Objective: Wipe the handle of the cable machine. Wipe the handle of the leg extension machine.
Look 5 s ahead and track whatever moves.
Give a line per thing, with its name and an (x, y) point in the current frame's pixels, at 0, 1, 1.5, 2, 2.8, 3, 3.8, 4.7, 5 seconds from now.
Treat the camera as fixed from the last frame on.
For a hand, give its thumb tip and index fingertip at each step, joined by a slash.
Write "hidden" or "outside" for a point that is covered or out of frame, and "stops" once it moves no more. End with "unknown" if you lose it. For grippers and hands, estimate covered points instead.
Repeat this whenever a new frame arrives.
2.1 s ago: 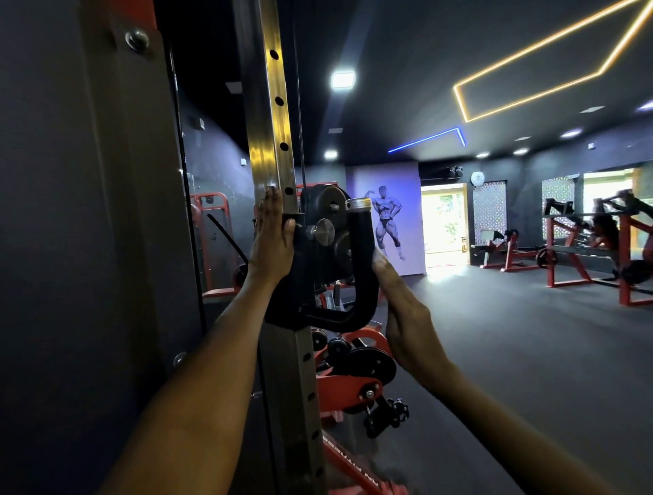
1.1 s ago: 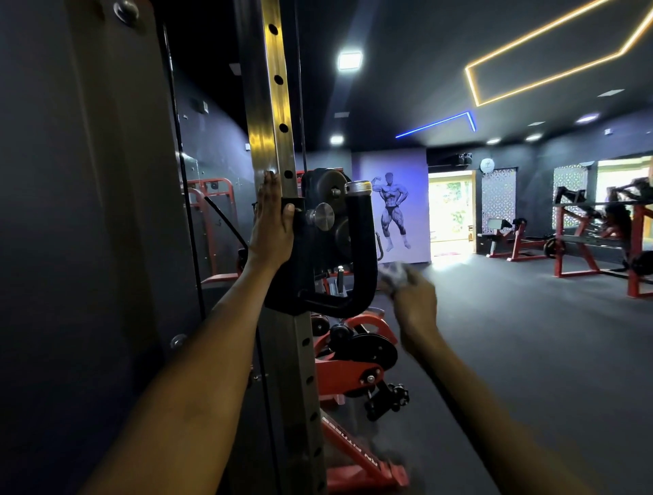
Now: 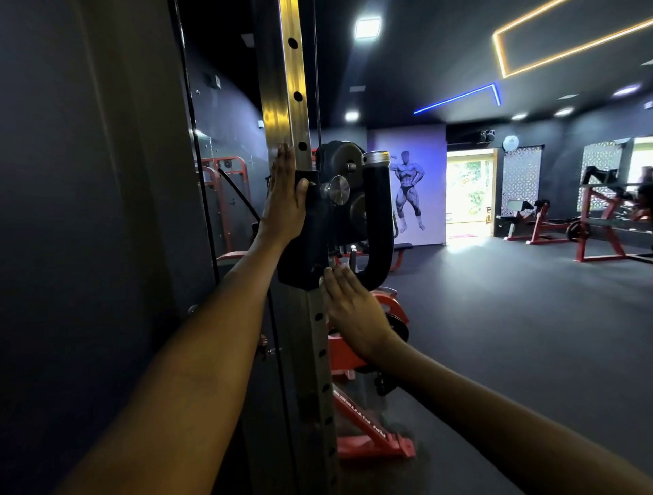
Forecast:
crumpled white wipe: hidden (393, 268) (333, 302) (390, 286) (473, 323) (565, 370) outside (596, 310) (551, 287)
left hand: (303, 181)/(286, 152) (304, 183)/(285, 156) (303, 188)/(286, 161) (304, 194)/(285, 168) (383, 347)/(353, 336) (499, 393)/(449, 358) outside (584, 317)/(565, 310) (543, 292)/(528, 288)
right hand: (335, 304)/(324, 273) (387, 296)/(396, 264) (336, 298)/(332, 280) (387, 289)/(376, 268) (491, 326)/(480, 319) (595, 374)/(575, 366) outside (603, 307)/(597, 306) (555, 287)/(551, 287)

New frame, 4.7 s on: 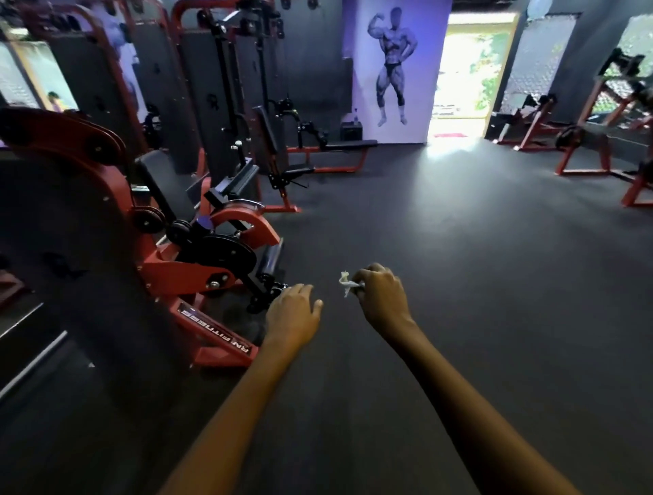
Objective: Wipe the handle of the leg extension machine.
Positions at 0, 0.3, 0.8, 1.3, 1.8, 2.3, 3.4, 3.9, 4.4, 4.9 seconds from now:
crumpled white wipe: (348, 283) (354, 231) (335, 181) (307, 164) (275, 164) (251, 162) hidden (230, 173) (237, 171) (238, 162)
left hand: (321, 293)/(311, 278) (337, 238)/(326, 229) (323, 186)/(314, 183) (299, 172)/(291, 169) (270, 168)/(261, 166) (239, 170)/(229, 169) (225, 181)/(218, 186) stops
right hand: (357, 281)/(354, 277) (358, 231)/(357, 230) (341, 180)/(339, 182) (311, 166)/(310, 167) (279, 163)/(274, 163) (253, 163)/(248, 162) (236, 173)/(235, 176) (237, 173)/(231, 174) (242, 166)/(237, 167) (238, 163)/(236, 162)

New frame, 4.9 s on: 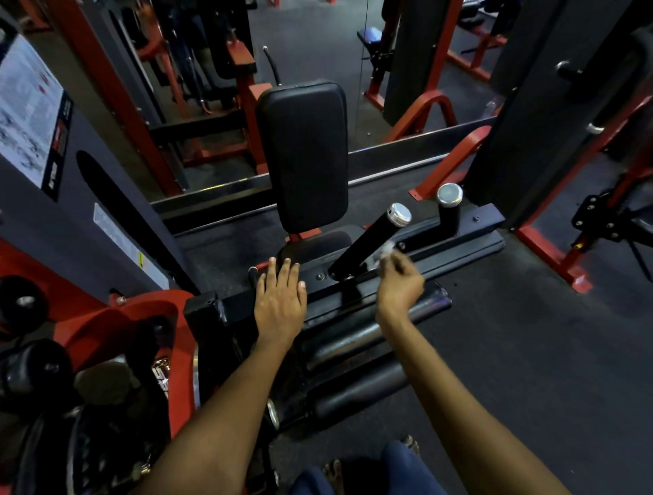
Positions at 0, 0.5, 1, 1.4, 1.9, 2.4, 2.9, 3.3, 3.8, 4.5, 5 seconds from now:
crumpled white wipe: (385, 252) (386, 223) (362, 249) (369, 263) (377, 277) (395, 271) (360, 272) (369, 277) (351, 272) (356, 249) (359, 233)
right hand: (382, 255)/(382, 246) (385, 243)/(383, 231) (370, 266)/(361, 252) (360, 238)/(361, 234) (391, 288)/(381, 273) (391, 275)/(391, 264) (362, 273)/(355, 260) (382, 277)/(376, 267) (363, 278)/(353, 266) (333, 277)/(333, 274) (371, 257)/(361, 245)

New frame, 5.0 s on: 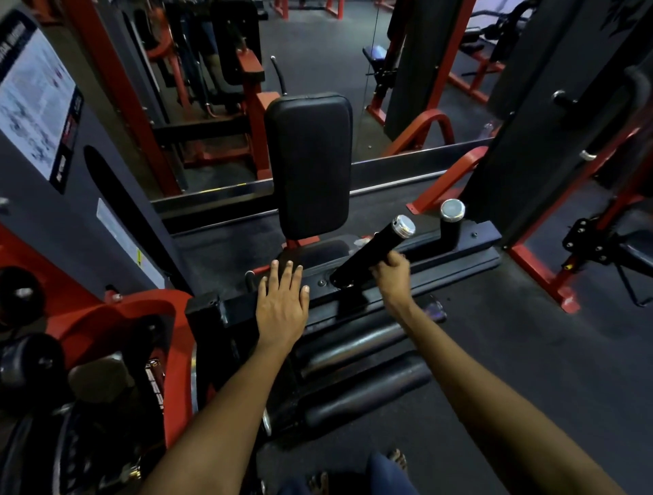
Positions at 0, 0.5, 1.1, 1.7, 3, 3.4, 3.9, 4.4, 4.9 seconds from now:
crumpled white wipe: (362, 243) (361, 284) (502, 319) (542, 304) (454, 241) (449, 213) (443, 212) (442, 197) (460, 220)
left hand: (302, 285)/(294, 272) (303, 287)/(294, 270) (431, 345)/(408, 313) (479, 320)/(454, 292) (403, 262)/(376, 251) (401, 265)/(375, 253) (400, 266)/(374, 254) (402, 263)/(375, 253) (404, 261)/(375, 251)
right hand: (373, 267)/(363, 254) (362, 281)/(359, 272) (525, 331)/(503, 316) (560, 309)/(541, 294) (469, 246)/(450, 242) (461, 231)/(452, 213) (459, 222)/(439, 213) (459, 215)/(447, 191) (480, 235)/(462, 221)

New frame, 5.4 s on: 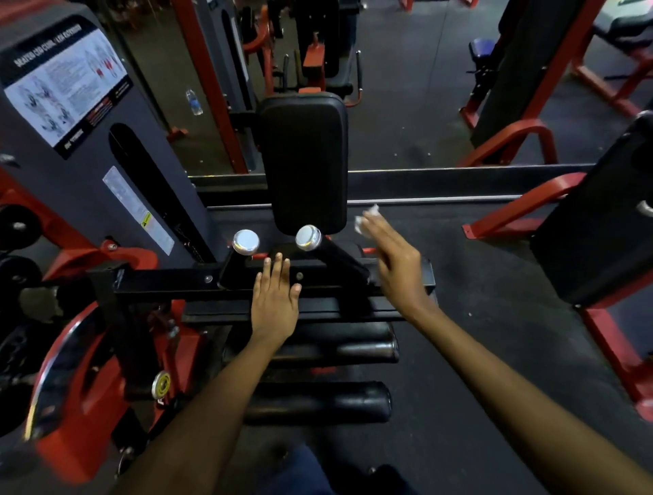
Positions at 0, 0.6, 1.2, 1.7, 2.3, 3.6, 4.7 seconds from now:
crumpled white wipe: (365, 219) (368, 281) (319, 267) (349, 274) hidden (373, 274) hidden
left hand: (295, 284)/(282, 262) (290, 293)/(294, 268) (289, 297)/(293, 268) (292, 300)/(292, 266) (289, 296)/(290, 264) stops
right hand: (379, 254)/(364, 221) (365, 299)/(364, 280) (313, 273)/(313, 262) (341, 278)/(345, 259) (370, 278)/(363, 268) (375, 296)/(375, 285) (349, 262)/(340, 242)

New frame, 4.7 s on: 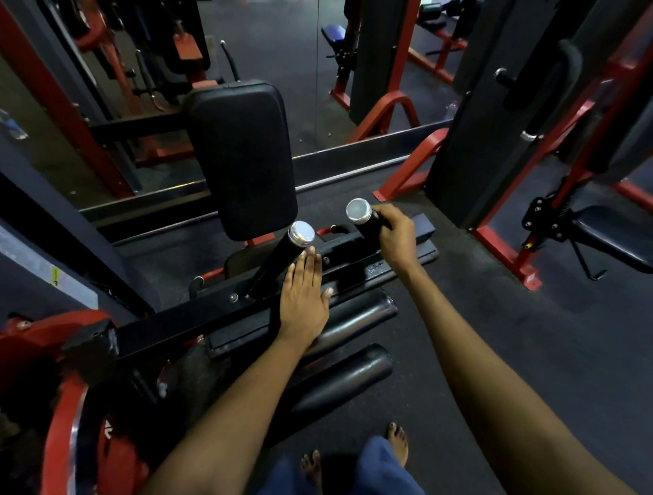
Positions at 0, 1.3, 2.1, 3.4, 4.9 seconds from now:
crumpled white wipe: hidden (626, 358) (569, 223) (344, 141) (201, 271)
left hand: (329, 283)/(312, 249) (529, 346)/(494, 333) (548, 233)/(520, 211) (347, 155)/(329, 160) (249, 296)/(240, 313)
right hand: (380, 227)/(364, 212) (652, 374)/(631, 351) (582, 230)/(572, 221) (345, 136)/(339, 142) (201, 269)/(195, 274)

